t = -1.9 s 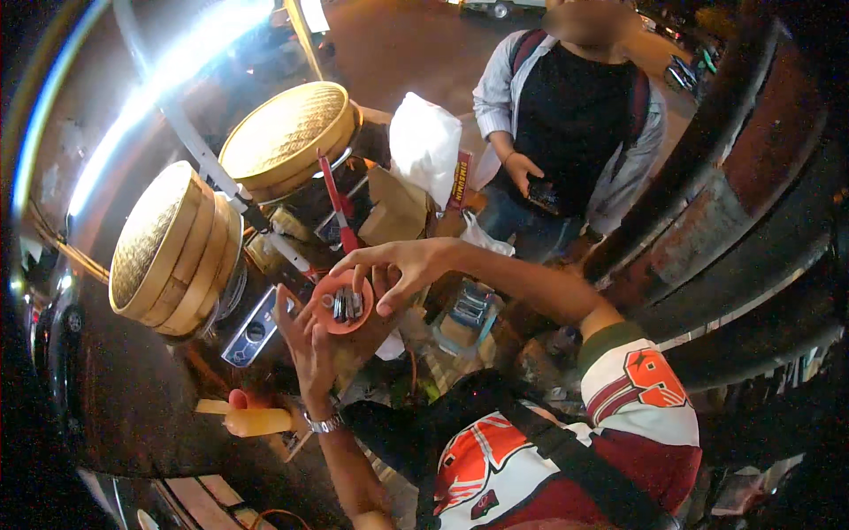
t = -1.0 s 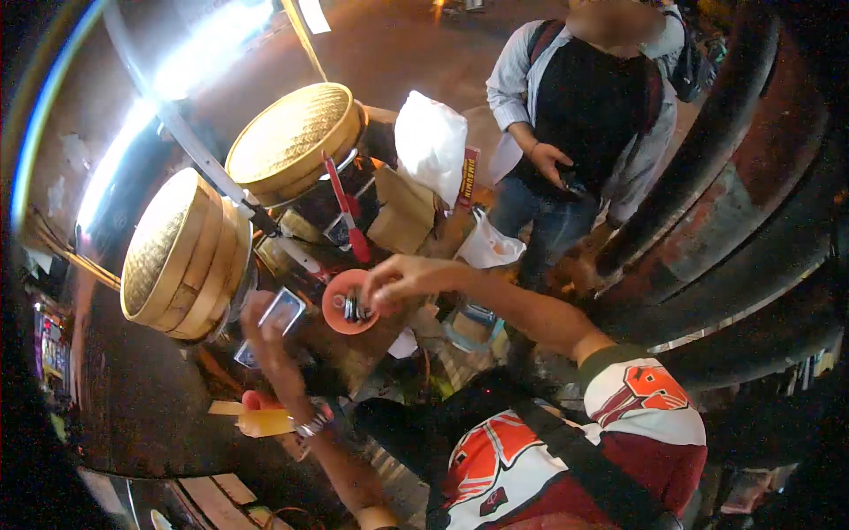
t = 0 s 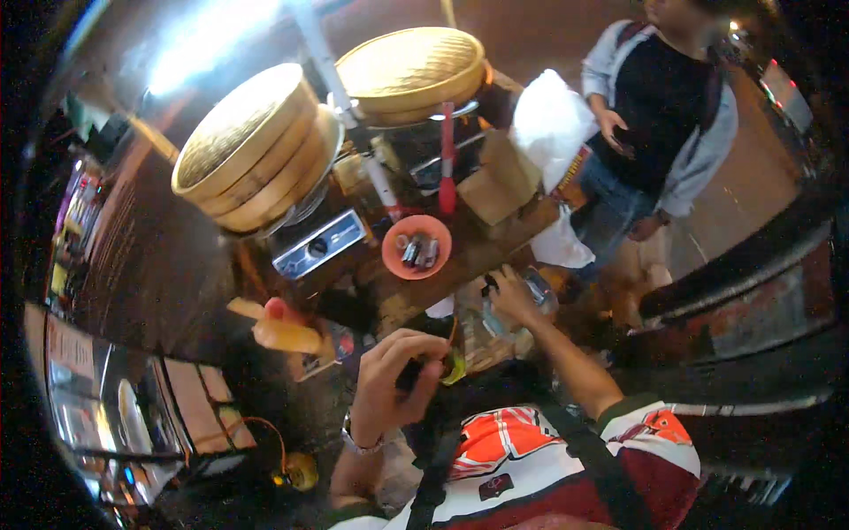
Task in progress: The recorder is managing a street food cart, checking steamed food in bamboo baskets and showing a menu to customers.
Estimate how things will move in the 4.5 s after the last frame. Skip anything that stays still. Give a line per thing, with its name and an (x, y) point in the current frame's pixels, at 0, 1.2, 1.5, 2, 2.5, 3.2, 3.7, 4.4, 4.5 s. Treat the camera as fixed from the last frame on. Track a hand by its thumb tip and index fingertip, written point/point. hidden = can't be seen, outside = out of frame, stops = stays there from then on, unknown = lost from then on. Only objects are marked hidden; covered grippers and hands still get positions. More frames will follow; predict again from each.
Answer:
left hand: (429, 359)/(433, 347) (291, 367)/(279, 362) (297, 358)/(291, 348) (296, 364)/(291, 359) (296, 367)/(290, 363) (299, 369)/(293, 366) (305, 381)/(299, 378) (300, 354)/(293, 350) (300, 355)/(293, 352)
right hand: (490, 292)/(491, 270) (469, 284)/(489, 282) (479, 277)/(494, 271) (474, 280)/(485, 275) (473, 273)/(481, 272) (439, 230)/(425, 191) (429, 166)/(397, 123) (495, 254)/(496, 253) (492, 277)/(494, 276)

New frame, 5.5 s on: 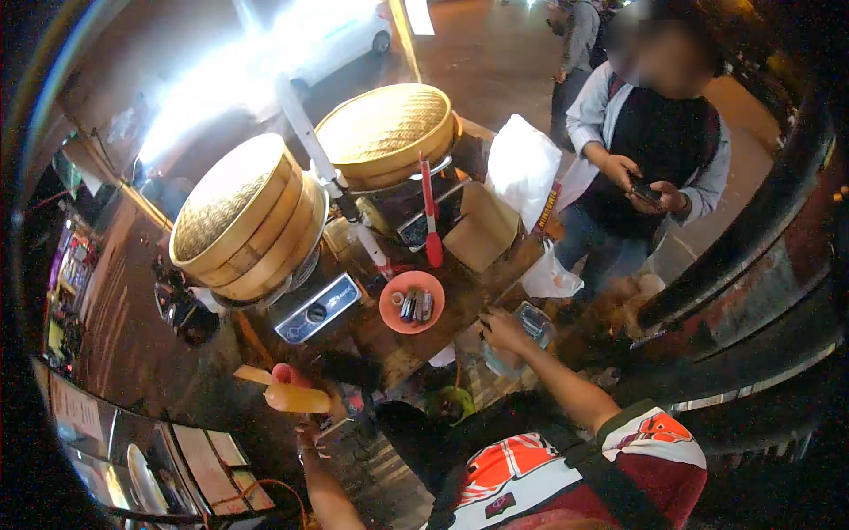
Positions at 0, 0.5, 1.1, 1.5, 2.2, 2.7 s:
left hand: (311, 413)/(303, 412) (323, 413)/(311, 406) (313, 407)/(298, 423) (309, 410)/(292, 425) (320, 416)/(300, 418) (302, 434)/(287, 431)
right hand: (484, 327)/(482, 314) (489, 323)/(494, 314) (475, 326)/(488, 319) (463, 331)/(479, 321) (465, 330)/(480, 321) (450, 338)/(457, 323)

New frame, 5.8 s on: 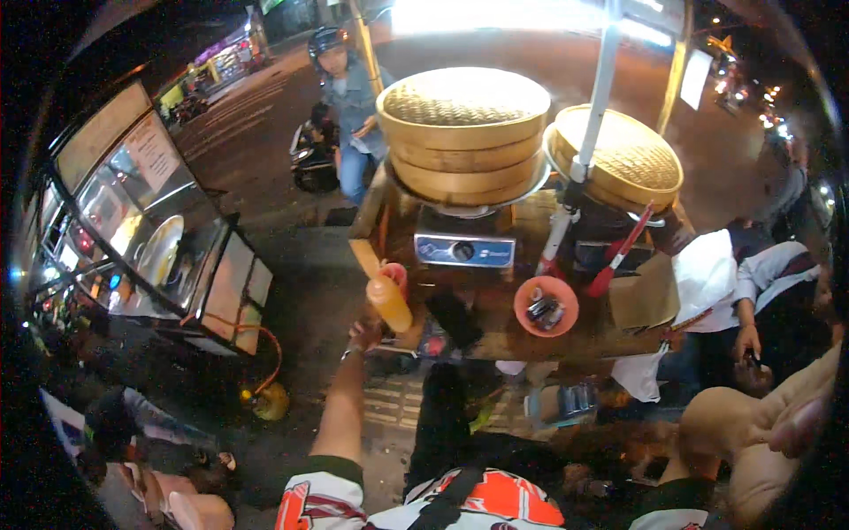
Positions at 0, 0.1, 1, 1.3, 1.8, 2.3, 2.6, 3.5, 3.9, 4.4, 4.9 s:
red laminated menu: (692, 319) (692, 319) (692, 319) (692, 319) (692, 319) (692, 319) (683, 330) (798, 214) (773, 139) (401, 161) (368, 173)
left hand: (387, 319)/(367, 315) (408, 320)/(388, 310) (403, 332)/(393, 316) (395, 333)/(377, 322) unknown

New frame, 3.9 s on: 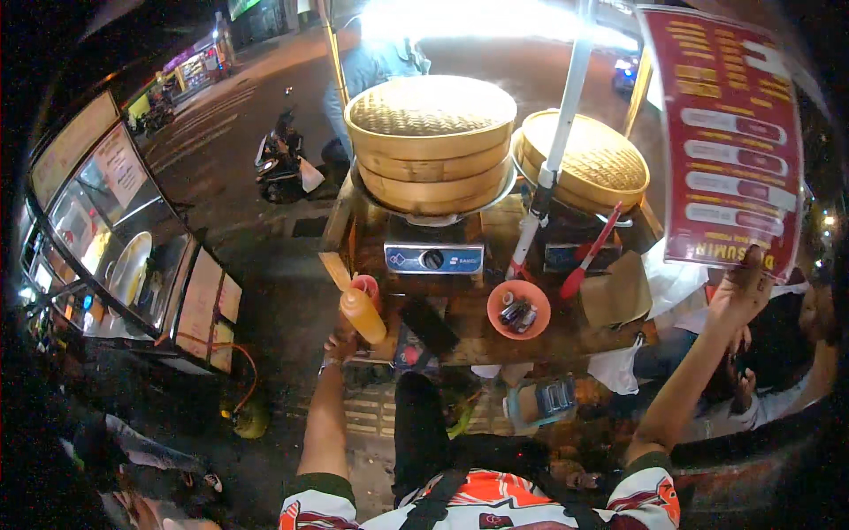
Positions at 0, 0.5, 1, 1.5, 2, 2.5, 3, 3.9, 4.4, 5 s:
red laminated menu: (726, 143) (404, 174) (343, 185) (338, 186) (335, 188) (288, 188) stops
pink plastic bowl with small items: (519, 310) (519, 310) (519, 310) (519, 310) (519, 310) (519, 310) (519, 310) (494, 304) (486, 297) (486, 297)
left hand: (352, 327)/(330, 329) (347, 335)/(335, 328) (359, 336)/(343, 330) (352, 327)/(338, 325) (366, 324)/(349, 321) (357, 331)/(345, 324) unknown
right hand: (760, 261)/(767, 249) (521, 187)/(511, 168) (396, 166)/(387, 162) (379, 162)/(369, 163) (362, 168)/(352, 171) (373, 197)/(362, 204) (579, 312)/(578, 320) (532, 299)/(528, 296) (533, 317)/(538, 317) (525, 318)/(529, 322)

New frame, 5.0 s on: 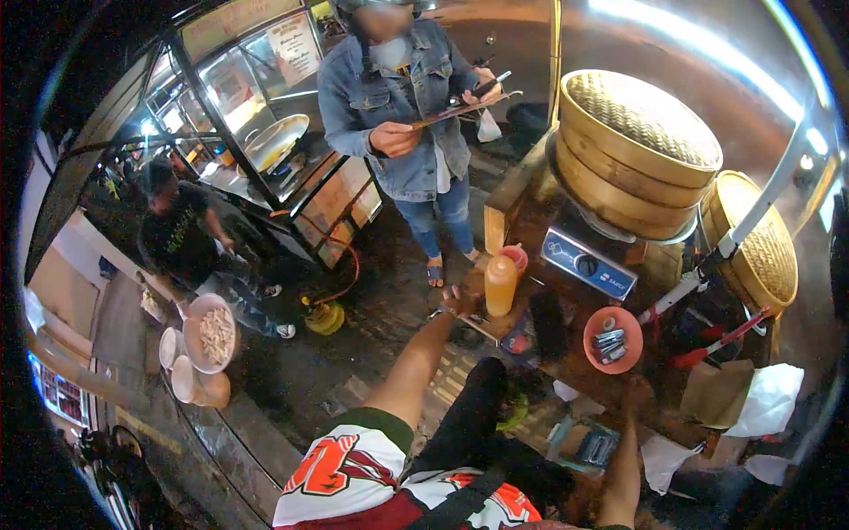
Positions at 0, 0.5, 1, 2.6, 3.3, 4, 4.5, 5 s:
left hand: (481, 299)/(481, 290) (490, 295)/(482, 283) (493, 293)/(474, 280) (456, 302)/(435, 291) (485, 306)/(468, 289) (486, 301)/(468, 283) (476, 303)/(463, 285) (509, 309)/(511, 289)
right hand: (638, 375)/(638, 381) (648, 381)/(650, 385) (649, 379)/(649, 386) (616, 371)/(617, 375) (648, 387)/(653, 389) (647, 382)/(650, 385) (641, 380)/(641, 382) (682, 395)/(682, 398)

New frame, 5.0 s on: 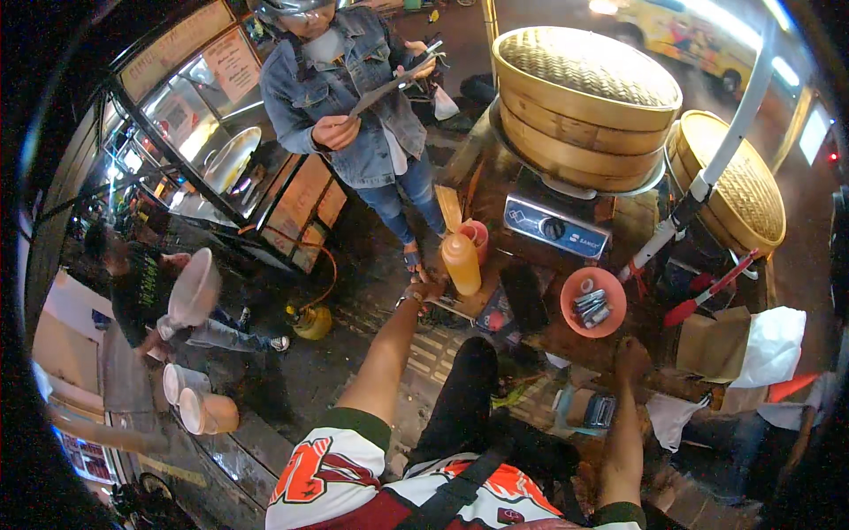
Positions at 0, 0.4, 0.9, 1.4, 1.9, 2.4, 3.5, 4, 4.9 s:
left hand: (438, 295)/(435, 275) (404, 283)/(399, 269) (378, 276)/(369, 280) (391, 270)/(388, 283) (393, 270)/(389, 281) (394, 270)/(391, 281) (391, 269)/(388, 283) (378, 271)/(372, 286) (397, 271)/(395, 283)
right hand: (633, 340)/(633, 342) (597, 334)/(599, 339) (575, 335)/(578, 343) (592, 335)/(593, 341) (595, 331)/(595, 341) (597, 335)/(597, 338) (593, 334)/(594, 340) (582, 333)/(584, 340) (598, 336)/(600, 343)

